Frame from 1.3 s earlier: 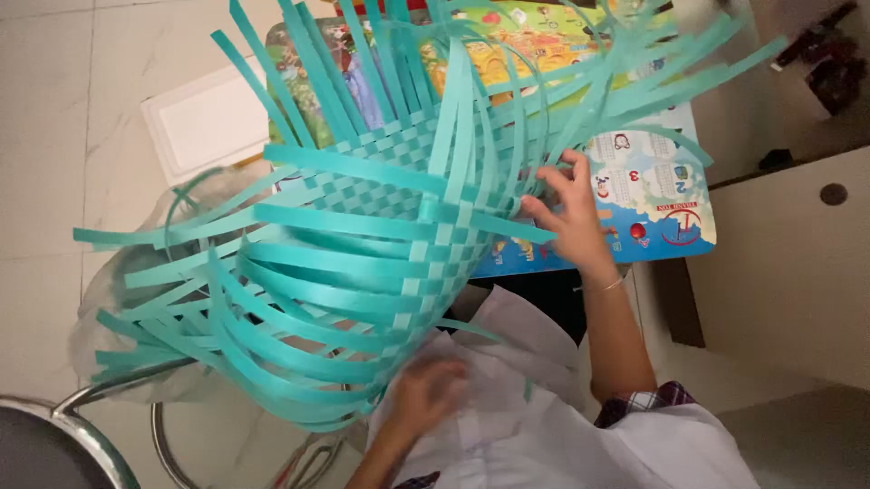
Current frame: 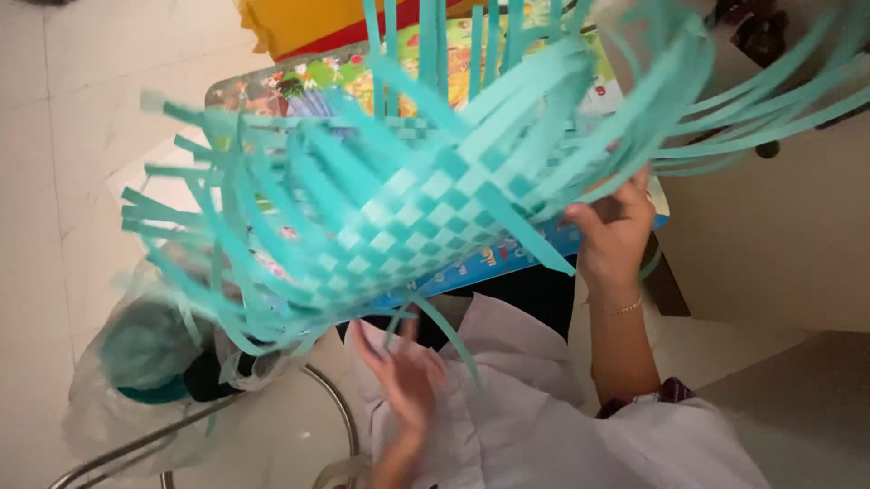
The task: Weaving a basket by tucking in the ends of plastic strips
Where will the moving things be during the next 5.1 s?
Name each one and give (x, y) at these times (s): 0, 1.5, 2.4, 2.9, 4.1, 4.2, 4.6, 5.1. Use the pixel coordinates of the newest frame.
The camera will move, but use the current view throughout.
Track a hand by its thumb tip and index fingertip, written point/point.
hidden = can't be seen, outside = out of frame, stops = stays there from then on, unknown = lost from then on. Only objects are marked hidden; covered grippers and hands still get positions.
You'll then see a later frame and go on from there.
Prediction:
teal woven plastic-strip basket: (415, 204) (416, 208) (418, 216) (401, 200) (433, 204) (435, 198) (434, 206) (424, 223)
left hand: (391, 356)/(354, 319) (447, 260)/(455, 230) (442, 244)/(460, 214) (432, 203)/(452, 172) (419, 233)/(435, 197) (407, 235)/(427, 202) (426, 254)/(433, 208) (433, 283)/(429, 282)
right hand: (572, 203)/(575, 191) (453, 276)/(471, 249) (463, 244)/(475, 250) (443, 234)/(462, 216) (571, 286)/(540, 297) (543, 304)/(521, 305) (556, 312)/(549, 295) (473, 258)/(475, 252)

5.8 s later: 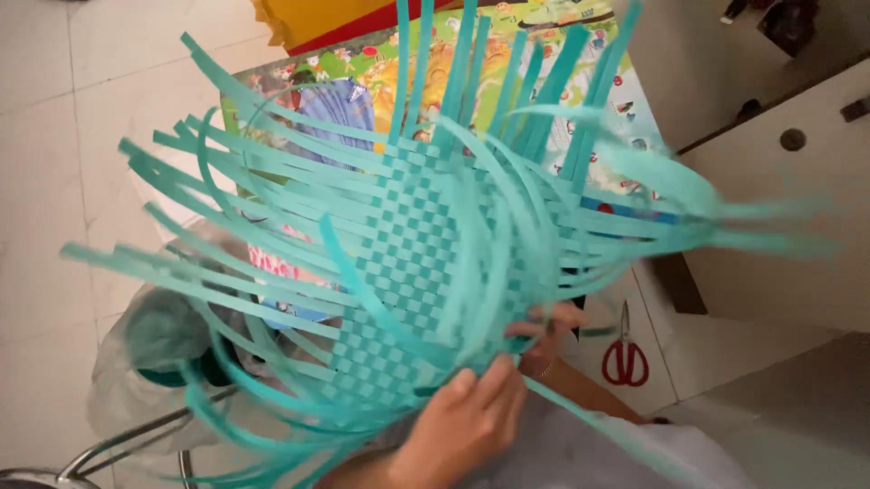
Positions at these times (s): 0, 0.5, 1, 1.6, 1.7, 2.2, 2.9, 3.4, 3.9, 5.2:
teal woven plastic-strip basket: (435, 278) (428, 285) (396, 230) (407, 241) (407, 241) (413, 255) (425, 260) (417, 249) (422, 245) (416, 239)
left hand: (515, 395)/(504, 392) (534, 388)/(552, 386) (442, 276)/(432, 283) (442, 275)/(421, 279) (443, 284)/(432, 262) (444, 316)/(417, 315) (449, 335)/(408, 334) (435, 324)/(391, 331) (439, 311)/(395, 320) (452, 300)/(408, 313)
right hand: (510, 297)/(506, 297) (503, 292)/(503, 270) (452, 245)/(455, 259) (445, 253)/(450, 267) (456, 241)/(462, 251) (493, 274)/(479, 264) (481, 296)/(478, 288) (462, 293)/(461, 262) (466, 292)/(465, 262) (471, 272)/(470, 238)

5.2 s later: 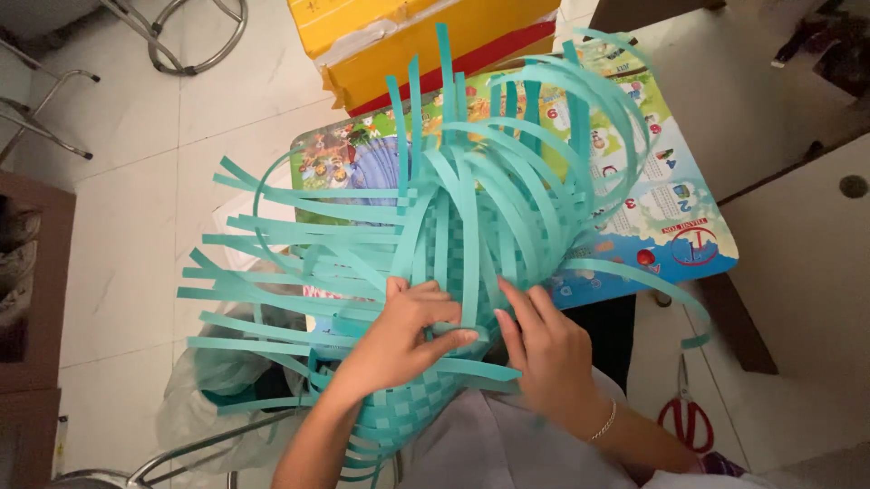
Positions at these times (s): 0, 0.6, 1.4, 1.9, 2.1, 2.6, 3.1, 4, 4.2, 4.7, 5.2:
left hand: (479, 337)/(439, 346) (454, 308)/(429, 309) (448, 317)/(425, 322) (468, 326)/(444, 323) (469, 324)/(445, 321) (443, 299)/(420, 307) (472, 328)/(442, 321) (475, 332)/(449, 311) (469, 319)/(457, 315) (442, 311)/(420, 293) (444, 304)/(420, 286)
right hand: (500, 312)/(500, 279) (497, 283)/(481, 279) (490, 282)/(483, 280) (472, 302)/(484, 313) (475, 299)/(472, 308) (506, 303)/(490, 312) (483, 306)/(485, 312) (479, 301)/(486, 314) (479, 302)/(473, 308) (479, 297)/(510, 312) (493, 291)/(505, 303)

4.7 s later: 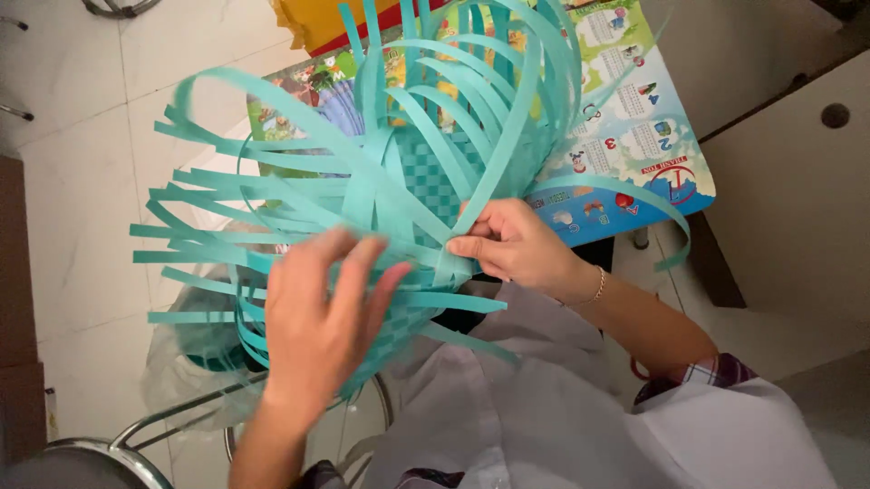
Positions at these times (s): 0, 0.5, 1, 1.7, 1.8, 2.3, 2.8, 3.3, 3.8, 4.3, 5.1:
left hand: (403, 261)/(377, 243) (408, 254)/(380, 235) (410, 249)/(407, 245) (420, 251)/(405, 244) (420, 263)/(406, 259) (447, 279)/(461, 283) (426, 241)/(421, 234) (426, 245)/(415, 251) (433, 248)/(421, 250) (443, 261)/(444, 248) (432, 282)/(423, 277)
right hand: (448, 245)/(480, 259) (463, 238)/(475, 250) (461, 236)/(475, 246) (454, 237)/(470, 244) (458, 233)/(471, 241) (462, 232)/(459, 224) (458, 236)/(468, 243) (448, 234)/(464, 250) (456, 234)/(468, 251) (448, 243)/(472, 274) (454, 274)/(443, 273)

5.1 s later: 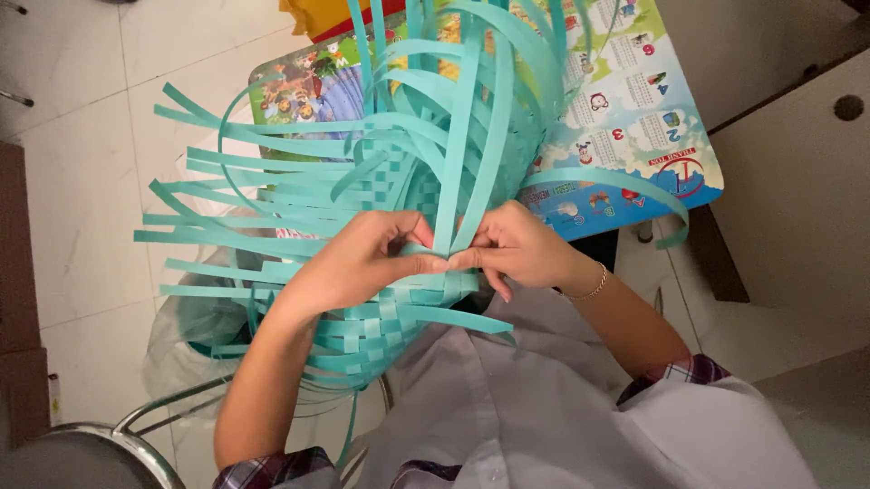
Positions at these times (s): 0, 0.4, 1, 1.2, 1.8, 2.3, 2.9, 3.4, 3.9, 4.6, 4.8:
left hand: (437, 269)/(428, 264) (436, 265)/(424, 272) (436, 252)/(423, 259) (437, 249)/(413, 260) (415, 244)/(401, 256) (425, 251)/(401, 265) (442, 252)/(424, 261) (445, 251)/(425, 258) (455, 256)/(439, 255) (443, 249)/(419, 255) (440, 254)/(421, 254)
right hand: (459, 262)/(448, 261) (458, 257)/(448, 271) (486, 225)/(480, 218) (492, 208)/(483, 192) (483, 254)/(489, 262) (478, 258)/(479, 262) (470, 218)/(422, 158) (454, 200)/(470, 134) (449, 181)/(453, 175) (454, 215)/(439, 203) (430, 232)/(453, 105)

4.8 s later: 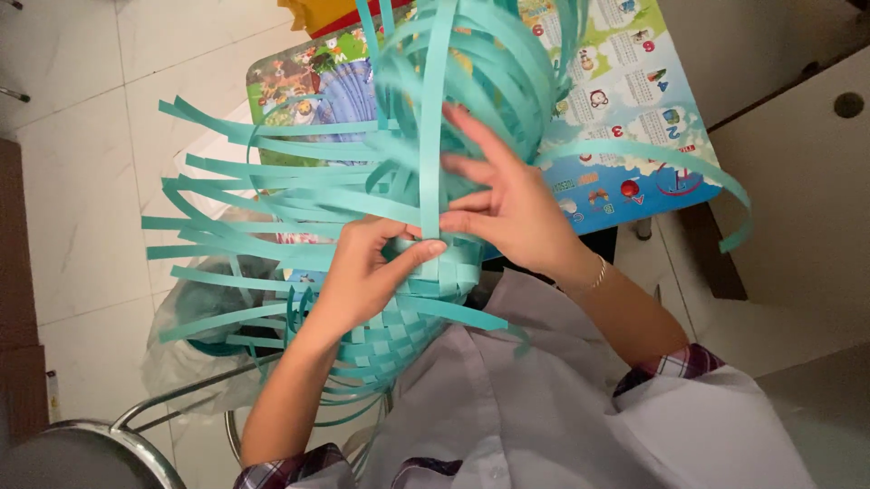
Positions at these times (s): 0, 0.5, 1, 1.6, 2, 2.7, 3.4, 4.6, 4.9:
teal woven plastic-strip basket: (428, 220) (428, 220) (430, 224) (422, 225) (414, 218) (413, 225) (416, 234) (422, 232) (426, 227)
left hand: (439, 251)/(419, 250) (439, 251)/(423, 252) (445, 255)/(424, 266) (441, 264)/(420, 265) (439, 260)/(417, 260) (435, 278)/(402, 283) (443, 261)/(405, 293) (406, 285)/(408, 273) (407, 293)/(395, 278)
right hand: (428, 229)/(451, 101) (443, 216)/(461, 149) (499, 226)/(477, 228) (456, 248)/(441, 237) (443, 243)/(453, 245) (441, 269)/(459, 273) (434, 281)/(461, 282) (457, 277)/(503, 276) (463, 273)/(484, 277)

